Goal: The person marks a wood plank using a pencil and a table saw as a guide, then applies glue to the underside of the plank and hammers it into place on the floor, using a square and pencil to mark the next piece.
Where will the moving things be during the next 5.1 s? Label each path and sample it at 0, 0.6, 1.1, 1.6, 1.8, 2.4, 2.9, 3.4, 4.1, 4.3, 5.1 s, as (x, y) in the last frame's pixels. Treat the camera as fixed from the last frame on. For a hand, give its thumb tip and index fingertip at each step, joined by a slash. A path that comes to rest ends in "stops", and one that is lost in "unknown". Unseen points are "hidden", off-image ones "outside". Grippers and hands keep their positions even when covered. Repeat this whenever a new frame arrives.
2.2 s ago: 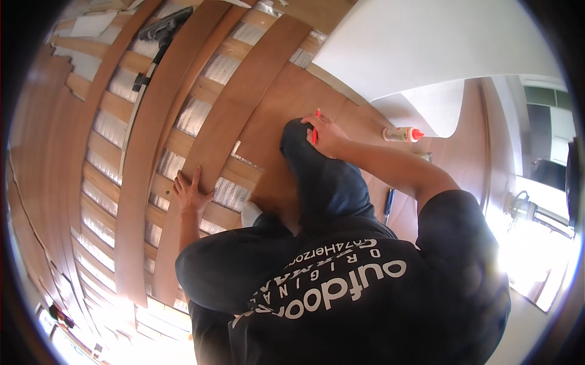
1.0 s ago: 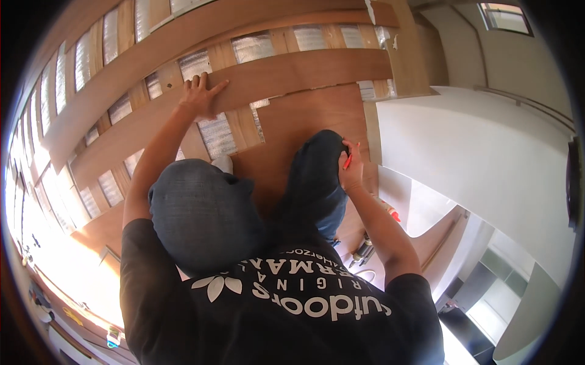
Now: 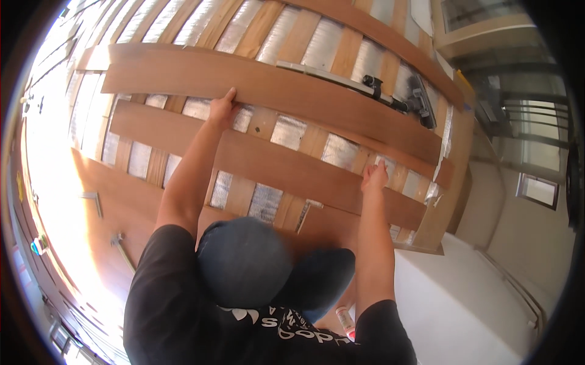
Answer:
red pencil: hidden hidden hidden (338, 212) (333, 214) (318, 221) (306, 226) stops
claw hammer: (122, 250) (122, 250) (122, 250) (122, 250) (122, 250) (130, 243) (120, 248) (229, 174) (384, 161) (375, 163) (381, 168)
shorter wood floor plank: (274, 164) (274, 164) (274, 164) (274, 164) (274, 164) (274, 164) (274, 164) (274, 164) (292, 170) (289, 170) (303, 174)
long wood floor plank: (274, 89) (328, 76) (320, 53) (261, 47) stops
left hand: (231, 89)/(233, 91) (231, 66)/(231, 65) (257, 38)/(258, 39) (263, 105)/(262, 107) (218, 174)/(219, 165) (133, 260)/(129, 261) (138, 245)/(136, 246) (225, 198)/(223, 178) (305, 180)/(312, 156) (305, 178)/(313, 155) (327, 195)/(338, 166)
right hand: (380, 159)/(376, 162) (380, 126)/(383, 127) (392, 107)/(397, 108) (332, 210)/(335, 206) (311, 231)/(316, 226) (304, 243)/(308, 233) (291, 248)/(293, 240) (231, 199)/(237, 184) (385, 170)/(388, 163) (383, 168)/(384, 161) (387, 179)/(390, 173)

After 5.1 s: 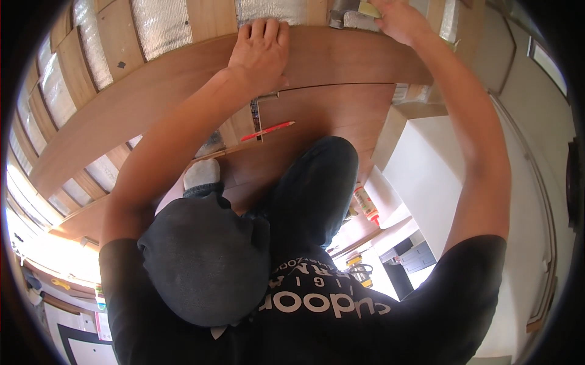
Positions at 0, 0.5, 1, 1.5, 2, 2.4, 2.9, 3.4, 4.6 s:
red pencil: (268, 130) (268, 130) (268, 130) (268, 130) (251, 117) (231, 103) (138, 178) (216, 140) (62, 238)
claw hammer: (367, 8) (384, 4) (388, 15) outside (368, 9) (368, 9) (368, 9) (368, 9) hidden
metal try square: (86, 239) (86, 239) (86, 239) (86, 239) (86, 239) (86, 239) (86, 239) (86, 239) (60, 204)
shorter wood floor plank: (229, 62) (224, 65) (226, 64) (164, 84) (63, 189) stops
left hand: (283, 72)/(284, 23) (280, 75)/(281, 25) (282, 77)/(282, 22) (292, 85)/(298, 41) (191, 125)/(189, 108) (141, 213)/(133, 204) (132, 228)/(124, 222) (108, 227)/(105, 221) (80, 227)/(77, 230)
right hand: (381, 22)/(383, 12) (402, 14)/(398, 3) (403, 26)/(393, 10) (375, 5)/outside (287, 119)/(285, 114) (263, 88)/(253, 80) (134, 146)/(131, 140) (199, 109)/(208, 95) (52, 216)/(55, 208)

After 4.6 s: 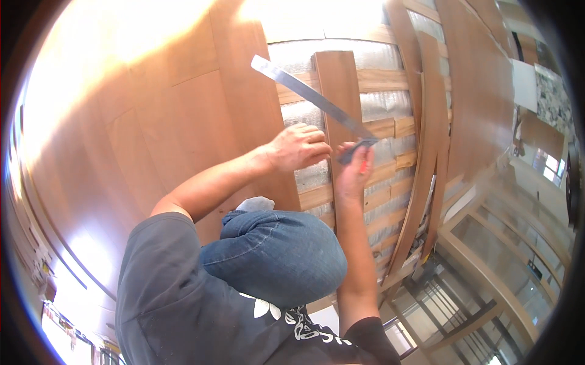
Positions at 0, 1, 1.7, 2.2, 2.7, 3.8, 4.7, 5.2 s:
red pencil: (364, 165) (369, 80) stops
metal try square: (329, 108) (330, 70) (328, 68) (328, 63) stops
left hand: (321, 151)/(324, 145) (261, 116)/(263, 114) stops
right hand: (366, 146)/(358, 142) (355, 73)/(363, 71) stops

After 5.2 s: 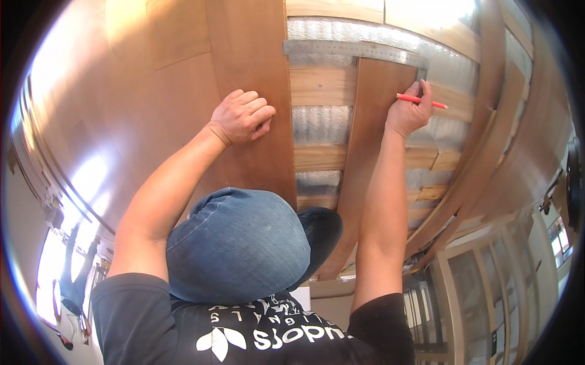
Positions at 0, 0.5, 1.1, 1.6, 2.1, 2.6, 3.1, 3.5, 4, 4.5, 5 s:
red pencil: (421, 101) (420, 100) (422, 102) (420, 100) (420, 102) (420, 101) (419, 98) (368, 227) (299, 264) (283, 261) (279, 261)
metal try square: (377, 51) (376, 51) (378, 52) (376, 51) (377, 55) (377, 54) (388, 47) (428, 71) stops
left hand: (263, 115)/(268, 113) (263, 117)/(265, 113) (264, 117)/(268, 114) (262, 117)/(264, 114) (262, 117)/(266, 114) (264, 119)/(268, 115) (263, 109)/(265, 108) (257, 93)/(261, 86) (289, 51)/(293, 40) (384, 276)/(390, 270) (360, 256)/(365, 247)
right hand: (414, 84)/(419, 82) (413, 84)/(418, 81) (415, 83)/(420, 82) (412, 82)/(418, 81) (412, 83)/(418, 82) (412, 85)/(417, 83) (417, 88)/(424, 89) (365, 217)/(374, 217) (301, 260)/(306, 263) (288, 258)/(289, 262) (284, 257)/(287, 262)

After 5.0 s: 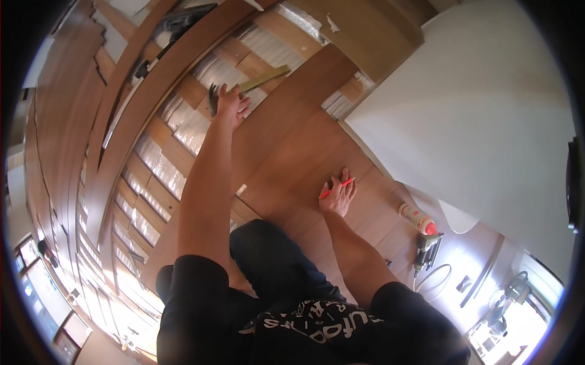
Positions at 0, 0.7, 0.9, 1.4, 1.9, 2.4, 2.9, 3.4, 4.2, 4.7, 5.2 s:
red pencil: (337, 188) (340, 180) (346, 175) (262, 144) (180, 228) (180, 229) (180, 230) (179, 234) (178, 140) (253, 69) (258, 74)
claw hammer: (245, 87) (147, 143) (103, 295) (169, 337) (155, 301) (156, 300) (156, 300) (157, 308) (173, 156) (257, 80) (249, 82)
shorter wood floor plank: (242, 151) (242, 151) (242, 151) (242, 151) (176, 227) (178, 228) (178, 231) (177, 238) (182, 230) (198, 219) (169, 248)
left hand: (236, 86)/(228, 87) (147, 115)/(155, 112) (75, 266)/(76, 239) (162, 329)/(164, 324) (157, 290)/(157, 290) (161, 291)/(158, 291) (163, 292)/(160, 292) (162, 299)/(162, 298) (168, 237)/(158, 229) (175, 236)/(164, 227) (180, 234)/(168, 224)
right hand: (327, 183)/(334, 176) (333, 177)/(337, 170) (336, 171)/(339, 167) (255, 158)/(256, 146) (183, 234)/(172, 224) (186, 234)/(173, 225) (186, 235)/(172, 227) (185, 240)/(172, 232) (186, 154)/(182, 145) (256, 73)/(255, 69) (245, 76)/(243, 69)

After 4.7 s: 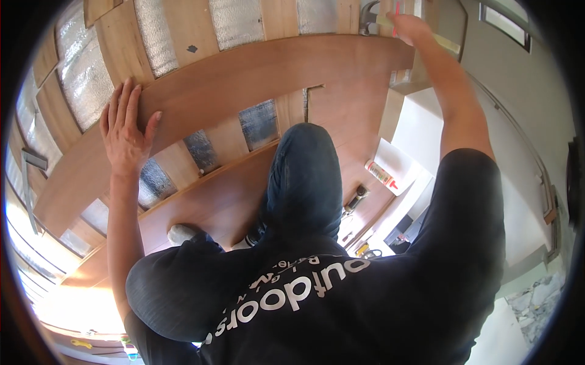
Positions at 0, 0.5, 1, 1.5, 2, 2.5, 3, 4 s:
red pencil: (397, 18) (397, 24) outside (59, 97) (36, 166) (37, 156) stops
claw hammer: (391, 26) (384, 19) outside (113, 100) hidden hidden hidden hidden
metal try square: (33, 136) (33, 136) (33, 136) hidden (46, 184) (58, 157) stops
shorter wood floor plank: (206, 91) (112, 135) stops
left hand: (155, 109)/(138, 84) (162, 107)/(144, 81) (67, 132)/(50, 125) unknown
right hand: (399, 24)/(393, 17) (387, 13)/(384, 5) outside (61, 126)/(49, 94) (43, 179)/(37, 168) (41, 170)/(37, 156) (42, 169)/(37, 157) (43, 166)/(38, 154)

